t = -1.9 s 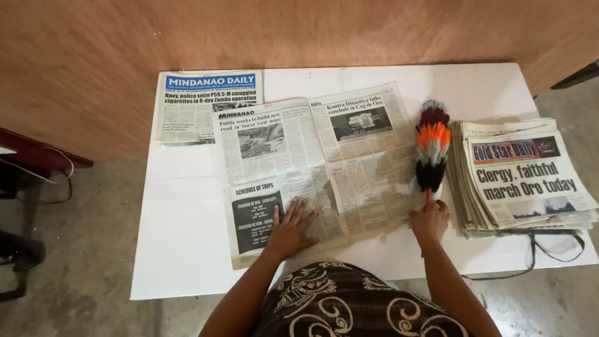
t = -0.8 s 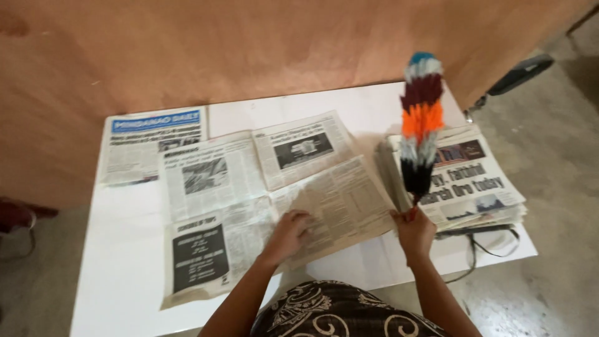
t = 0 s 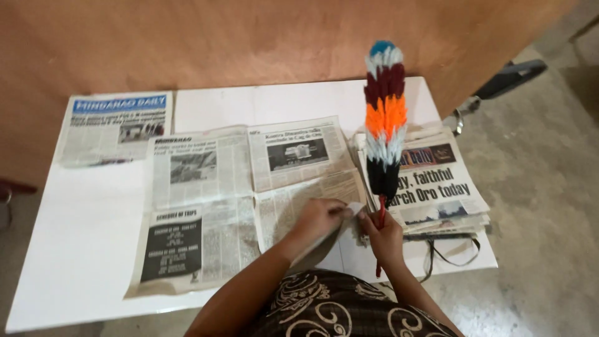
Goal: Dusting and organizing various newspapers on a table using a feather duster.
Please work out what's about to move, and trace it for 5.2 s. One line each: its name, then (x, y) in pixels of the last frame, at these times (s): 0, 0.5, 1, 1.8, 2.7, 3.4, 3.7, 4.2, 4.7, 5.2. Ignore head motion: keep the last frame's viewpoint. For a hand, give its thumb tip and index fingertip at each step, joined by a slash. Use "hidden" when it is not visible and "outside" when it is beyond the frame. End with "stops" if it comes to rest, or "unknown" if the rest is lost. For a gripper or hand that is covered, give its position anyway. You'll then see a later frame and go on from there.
multicolored feather duster: (385, 138) (344, 107) (308, 156) (220, 211) (263, 164) (308, 179) (351, 159) (329, 162) (370, 131) (351, 102)
Gold Star Daily newspaper with 'Comelec nixes' headline: (255, 198) (247, 196) (263, 185) (264, 191) (264, 186) (262, 186) (255, 187) (250, 189) (246, 183) (242, 180)
left hand: (344, 221)/(350, 210) (216, 200)/(229, 189) (157, 267)/(161, 269) (175, 220)/(162, 224) (172, 219)/(165, 222) (157, 218)/(157, 222) (154, 219)/(138, 210) (276, 265)/(274, 234) (286, 236)/(272, 201) (324, 203)/(319, 174)
right hand: (360, 217)/(366, 225) (345, 192)/(339, 189) (324, 198)/(327, 192) (269, 244)/(266, 233) (295, 215)/(291, 195) (334, 232)/(336, 220) (359, 209)/(368, 214) (340, 222)/(357, 214) (342, 203)/(357, 205) (325, 189)/(350, 196)

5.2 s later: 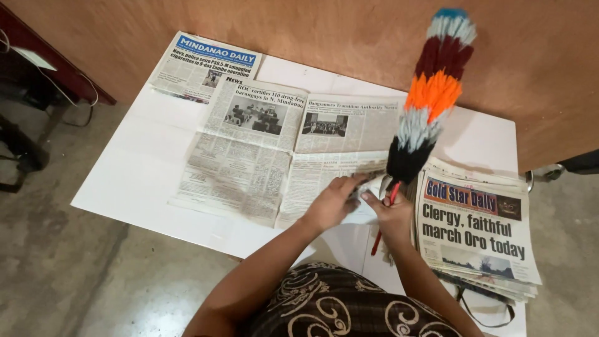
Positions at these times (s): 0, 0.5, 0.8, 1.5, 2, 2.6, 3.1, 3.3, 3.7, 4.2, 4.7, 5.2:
multicolored feather duster: (424, 117) (473, 157) (468, 174) (237, 186) (357, 146) (392, 163) (331, 186) (390, 194) (367, 157) (389, 145) (338, 145) (404, 154)
Gold Star Daily newspaper with 'Comelec nixes' headline: (292, 156) (316, 149) (318, 157) (317, 167) (310, 163) (307, 164) (305, 163) (306, 160) (303, 151) (307, 150) (321, 153) (322, 167)
left hand: (360, 205)/(365, 176) (229, 157)/(225, 156) (203, 181)/(195, 176) (216, 175)/(214, 179) (216, 176)/(210, 177) (212, 176)/(207, 178) (209, 171)/(203, 172) (211, 173)/(204, 173) (228, 184)/(206, 167) (231, 194)/(226, 178) (274, 191)/(269, 177) (282, 182)/(278, 182)
right hand: (366, 192)/(389, 207) (405, 212)/(416, 224) (417, 222)/(426, 232) (275, 225)/(265, 209) (333, 203)/(342, 190) (377, 214)/(384, 200) (344, 252)/(349, 246) (383, 254)/(384, 260) (358, 216)/(374, 226) (365, 208)/(372, 216) (304, 216)/(307, 214) (391, 208)/(384, 205)

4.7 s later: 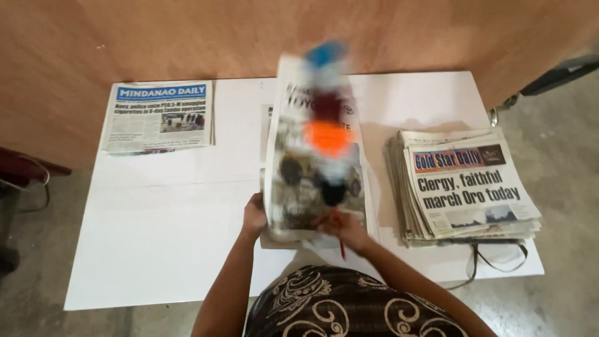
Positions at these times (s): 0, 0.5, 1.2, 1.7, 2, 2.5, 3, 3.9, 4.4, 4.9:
multicolored feather duster: (329, 150) (396, 141) (361, 163) (367, 184) (297, 194) (345, 170) (371, 156) (361, 171) (393, 114) (294, 210)
Gold Star Daily newspaper with 'Comelec nixes' headline: (314, 159) (319, 174) (320, 175) (315, 175) (306, 164) (267, 147) (283, 151) (295, 183) (325, 161) (309, 194)
left hand: (277, 209)/(267, 196) (284, 202)/(279, 201) (275, 211)/(262, 190) (275, 232)/(279, 228) (276, 234)/(282, 238) (206, 154)/(231, 139) (276, 206)/(278, 182) (293, 235)/(294, 207) (294, 194)/(296, 188) (256, 221)/(254, 218)
right hand: (317, 230)/(319, 227) (398, 197)/(390, 196) (386, 222)/(384, 204) (388, 241)/(389, 228) (337, 244)/(332, 228) (366, 221)/(370, 212) (360, 219)/(368, 207) (325, 220)/(339, 223) (368, 196)/(359, 194) (354, 235)/(347, 225)

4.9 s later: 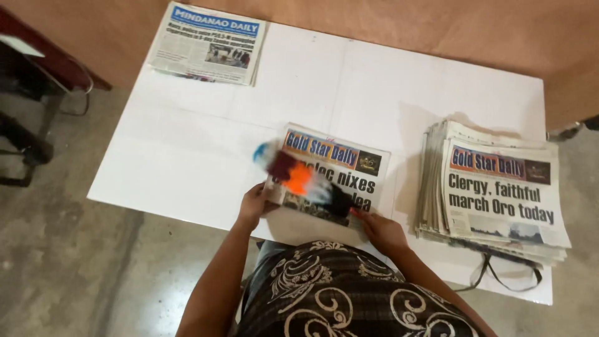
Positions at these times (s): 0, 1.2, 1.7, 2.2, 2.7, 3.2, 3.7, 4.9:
multicolored feather duster: (309, 184) (335, 77) (315, 103) (317, 107) (422, 155) (577, 236) outside (577, 188)
Gold Star Daily newspaper with 'Comelec nixes' headline: (328, 173) (232, 91) (223, 67) (204, 54) stops
Gold Star Daily newspaper with 'Clergy, faithful' headline: (502, 197) (502, 197) (502, 197) (502, 197) (502, 197) (502, 197) (484, 179) (443, 164)
left hand: (269, 186)/(267, 183) (166, 113)/(169, 104) (180, 90)/(173, 80) (168, 82)/(145, 62) (264, 135)/(268, 119) (414, 200)/(426, 192) (436, 212)/(450, 206) (397, 137)/(403, 139)
right hand: (363, 224)/(359, 212) (290, 132)/(283, 138) (279, 139)/(265, 143) (287, 154)/(275, 156) (352, 197)/(347, 194) (472, 258)/(464, 255) (515, 286)/(513, 286) (495, 230)/(485, 228)

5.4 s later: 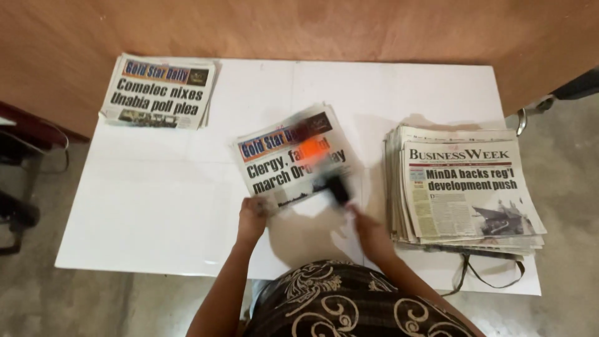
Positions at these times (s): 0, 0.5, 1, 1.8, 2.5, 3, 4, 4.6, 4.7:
multicolored feather duster: (322, 166) (356, 151) (398, 124) (546, 184) (259, 181) (384, 152) (368, 142) (430, 122) (429, 100)
Gold Star Daily newspaper with 'Clergy, faithful' headline: (293, 161) (298, 157) (301, 135) (457, 181) (455, 192) stops
BusinessWeek newspaper with 'Disaster hub' headline: hidden hidden (309, 161) (297, 151) (296, 160) (289, 162) (294, 161) (298, 130) (294, 137)
left hand: (265, 212)/(264, 206) (272, 209)/(271, 191) (280, 158)/(283, 152) (411, 224)/(427, 204) (265, 205)/(260, 198) (257, 200)/(240, 168) (249, 183)/(244, 166) (230, 118)/(225, 110) (235, 113)/(226, 105)
right hand: (358, 221)/(347, 199) (376, 208)/(375, 198) (399, 205)/(402, 194) (477, 256)/(481, 246) (317, 218)/(301, 201) (365, 208)/(371, 207) (347, 203)/(355, 203) (373, 203)/(372, 193) (376, 194)/(377, 181)

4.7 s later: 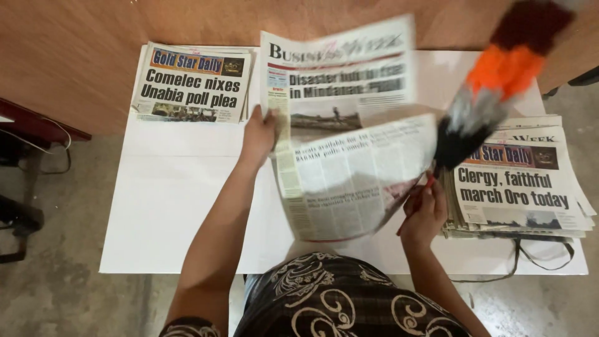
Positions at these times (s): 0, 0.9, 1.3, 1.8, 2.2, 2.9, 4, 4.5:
multicolored feather duster: (489, 92) (396, 138) (415, 140) (439, 111) (434, 109) (429, 106) (430, 108) (455, 133)
BusinessWeek newspaper with 'Disaster hub' headline: (346, 136) (338, 144) (343, 150) (341, 157) (341, 160) (341, 162) (340, 164) (303, 141)
left hand: (281, 114)/(266, 105) (301, 206)/(307, 172) (302, 211)/(310, 176) (367, 210)/(365, 177) (367, 207)/(374, 189) (375, 206)/(375, 195) (320, 156)/(317, 152) (203, 162)/(200, 166)
right hand: (430, 190)/(431, 176) (409, 203)/(404, 184) (394, 209)/(403, 209) (380, 197)/(405, 202) (377, 194)/(399, 201) (373, 192)/(390, 198) (394, 190)/(397, 197) (432, 195)/(432, 203)

